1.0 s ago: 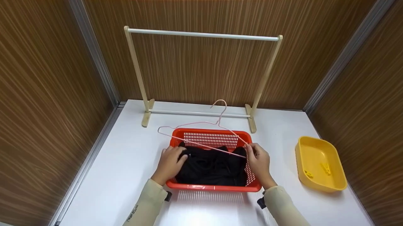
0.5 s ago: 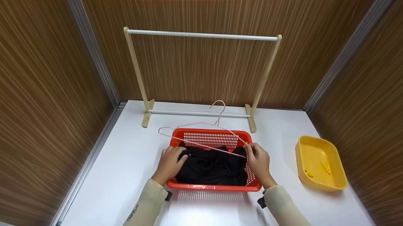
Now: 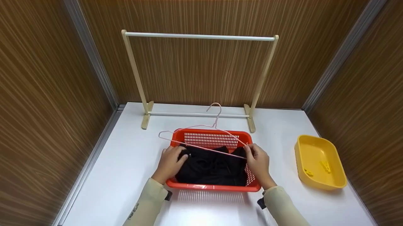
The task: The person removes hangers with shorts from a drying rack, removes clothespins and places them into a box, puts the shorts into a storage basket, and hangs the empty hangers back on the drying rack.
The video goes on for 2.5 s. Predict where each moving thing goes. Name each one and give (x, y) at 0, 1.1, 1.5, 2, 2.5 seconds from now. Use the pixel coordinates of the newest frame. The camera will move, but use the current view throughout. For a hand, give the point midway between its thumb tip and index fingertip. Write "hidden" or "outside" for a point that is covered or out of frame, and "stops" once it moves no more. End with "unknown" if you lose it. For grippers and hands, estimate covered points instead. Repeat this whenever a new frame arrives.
pink wire hanger: (209, 135) (215, 131) (228, 118) (241, 80) hidden
right hand: (248, 146) (252, 145) (262, 137) (281, 94) unknown

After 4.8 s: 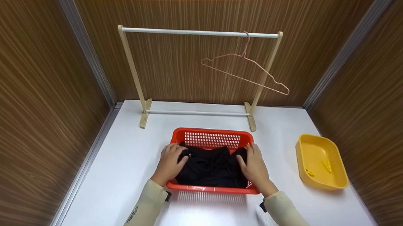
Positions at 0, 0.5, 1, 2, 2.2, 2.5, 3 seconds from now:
left hand: (191, 151) (192, 151) (175, 151) (184, 151) (184, 152) (185, 154) unknown

